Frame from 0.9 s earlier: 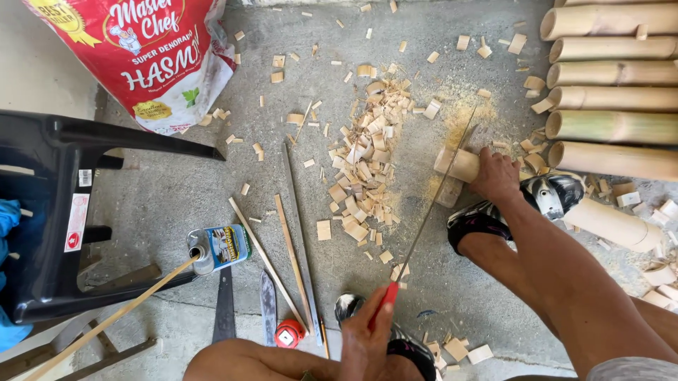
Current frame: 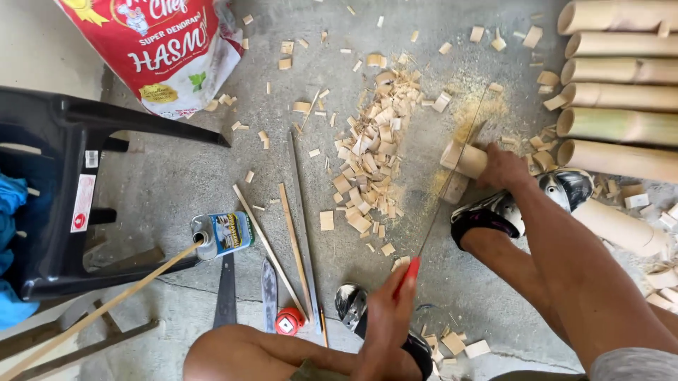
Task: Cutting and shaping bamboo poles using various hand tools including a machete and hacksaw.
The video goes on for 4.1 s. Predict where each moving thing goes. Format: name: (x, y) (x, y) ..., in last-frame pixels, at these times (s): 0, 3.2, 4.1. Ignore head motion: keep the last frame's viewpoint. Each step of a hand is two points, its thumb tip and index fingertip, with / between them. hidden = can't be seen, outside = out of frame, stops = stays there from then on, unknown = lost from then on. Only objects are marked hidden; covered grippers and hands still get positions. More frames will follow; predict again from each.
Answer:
red-handled hand saw: (436, 210) (348, 201) (348, 201)
bamboo pole with notched end: (588, 215) outside outside
right hand: (478, 188)/(489, 154) outside (658, 244)/outside

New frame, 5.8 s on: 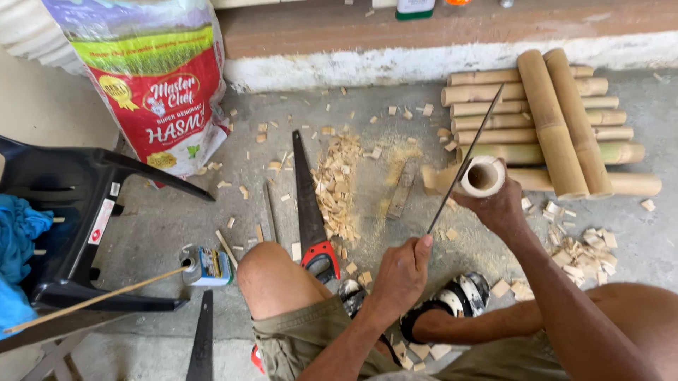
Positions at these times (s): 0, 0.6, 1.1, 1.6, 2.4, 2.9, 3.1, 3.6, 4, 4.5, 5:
machete: (458, 178) (463, 176) (500, 156) (472, 168) (469, 170) (482, 174) (481, 173) (478, 166) (462, 168) (444, 179) (471, 193)
left hand: (428, 238)/(425, 261) (432, 239)/(428, 257) (445, 243)/(443, 249) (433, 234)/(438, 258) (436, 238)/(435, 257) (444, 238)/(438, 252) (444, 236)/(436, 252) (441, 239)/(435, 255) (442, 233)/(431, 254) (437, 231)/(443, 254) (445, 251)/(443, 268)

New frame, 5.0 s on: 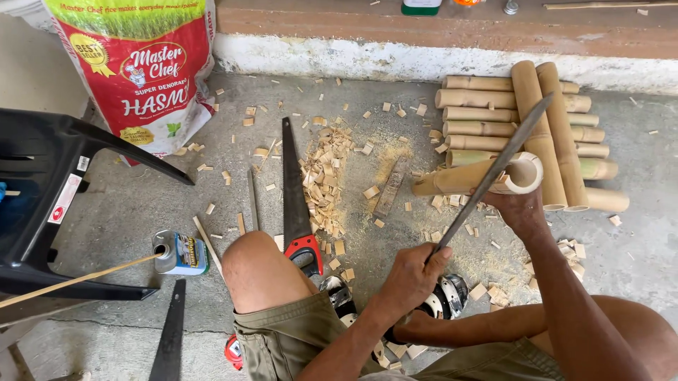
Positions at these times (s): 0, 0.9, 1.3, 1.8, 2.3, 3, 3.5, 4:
bamboo pole with notched end: (479, 177) (481, 176) (485, 177) (487, 180) (465, 193) (440, 232) (466, 207) (471, 196)
machete: (476, 197) (456, 216) (453, 224) (447, 221) (448, 160) (418, 207) (448, 210) (485, 186)
left hand: (447, 253)/(441, 270) (435, 259)/(437, 282) (433, 265)/(433, 287) (433, 261)/(435, 285) (452, 205)/(449, 215) (403, 266)/(398, 281) (420, 275)/(417, 281) (440, 246)/(434, 260)
right hand: (472, 195)/(490, 174) (481, 194)/(493, 176) (478, 193)/(495, 173) (473, 192)/(496, 172) (455, 211)/(478, 187) (433, 274)/(449, 236) (454, 232)/(482, 197) (456, 215)/(486, 181)

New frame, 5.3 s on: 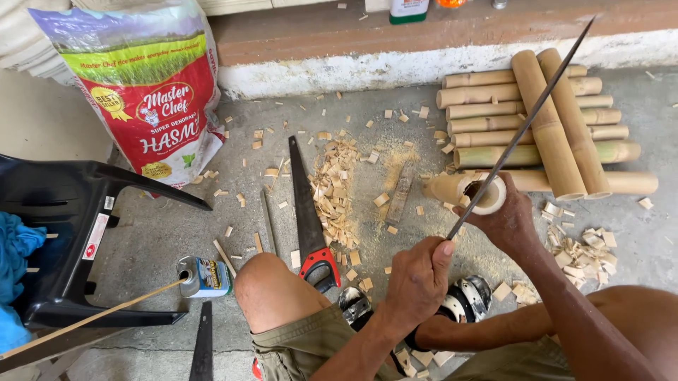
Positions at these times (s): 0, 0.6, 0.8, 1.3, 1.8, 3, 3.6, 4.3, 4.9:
bamboo pole with notched end: (464, 190) (468, 195) (468, 196) (463, 194) (463, 194) (470, 178) (470, 178) (470, 174) (462, 183)
machete: (501, 161) (503, 171) (486, 183) (480, 186) (461, 197) (448, 216) (443, 210) (439, 210) (483, 164)
left hand: (450, 246)/(446, 256) (451, 247)/(447, 259) (447, 244)/(439, 261) (446, 246)/(439, 262) (439, 243)/(432, 263) (422, 245)/(441, 275) (418, 243)/(437, 273) (415, 252)/(429, 281) (441, 234)/(440, 248)
right hand: (456, 214)/(485, 182) (457, 216)/(488, 182) (460, 217)/(489, 180) (533, 136)/(527, 126) (484, 101)/(489, 74) (469, 195)/(485, 171) (471, 195)/(485, 175) (468, 191)/(487, 168) (452, 201)/(480, 171)

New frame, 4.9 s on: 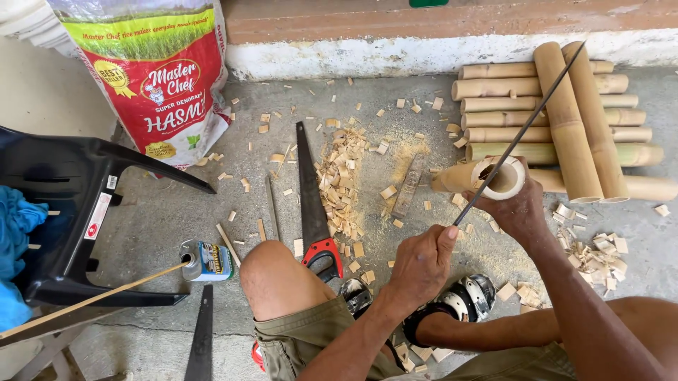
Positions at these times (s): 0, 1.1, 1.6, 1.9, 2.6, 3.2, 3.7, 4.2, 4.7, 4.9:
bamboo pole with notched end: (477, 178) (479, 180) (480, 180) (481, 181) (482, 180) (481, 184) (485, 178) (497, 179) (494, 163) (478, 157)
machete: (502, 159) (495, 168) (494, 170) (505, 155) (452, 193) (467, 217) (465, 207) (462, 223) (393, 219) (408, 206)
left hand: (452, 231)/(449, 245) (452, 234)/(446, 254) (452, 234)/(447, 249) (455, 234)/(450, 248) (428, 237)/(447, 267) (438, 242)/(449, 277) (436, 236)/(450, 270) (432, 242)/(451, 281) (379, 246)/(400, 270) (391, 251)/(408, 273)
right hand: (463, 196)/(495, 165) (464, 200)/(491, 168) (467, 199)/(495, 168) (466, 199)/(499, 168) (477, 200)/(496, 169) (479, 203)/(496, 179) (481, 197)/(497, 177) (486, 192)/(498, 173) (482, 174)/(512, 146) (469, 164)/(499, 140)

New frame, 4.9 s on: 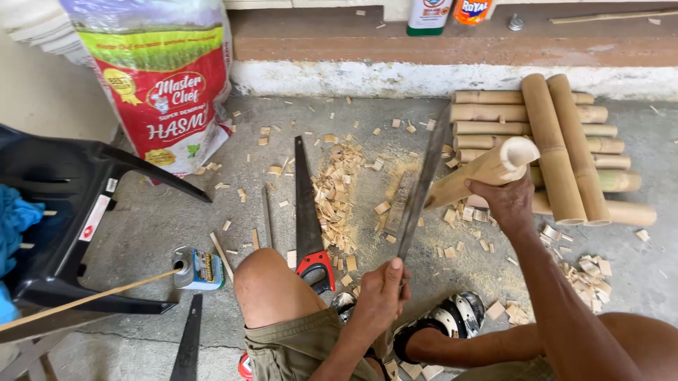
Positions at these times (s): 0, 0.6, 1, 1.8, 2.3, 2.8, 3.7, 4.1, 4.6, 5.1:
bamboo pole with notched end: (479, 173) (464, 185) (461, 185) (461, 182) (462, 192) stops
machete: (411, 217) (473, 181) (492, 164) (465, 176) (475, 187) (503, 167) (480, 188) (471, 184) (474, 187) (479, 186)
left hand: (394, 260)/(409, 282) (438, 245)/(432, 265) (444, 245)/(442, 254) (433, 237)/(436, 267) (440, 243)/(432, 265) (453, 251)/(448, 257) (445, 247)/(434, 262) (439, 244)/(432, 265) (441, 247)/(436, 266) (446, 246)/(437, 265)
right hand: (470, 179)/(498, 157) (450, 202)/(480, 174) (450, 203)/(479, 175) (451, 205)/(475, 176) (452, 208)/(480, 181) (449, 208)/(474, 182) (452, 205)/(479, 181) (450, 208)/(479, 180) (452, 209)/(476, 184) (451, 211)/(474, 187)

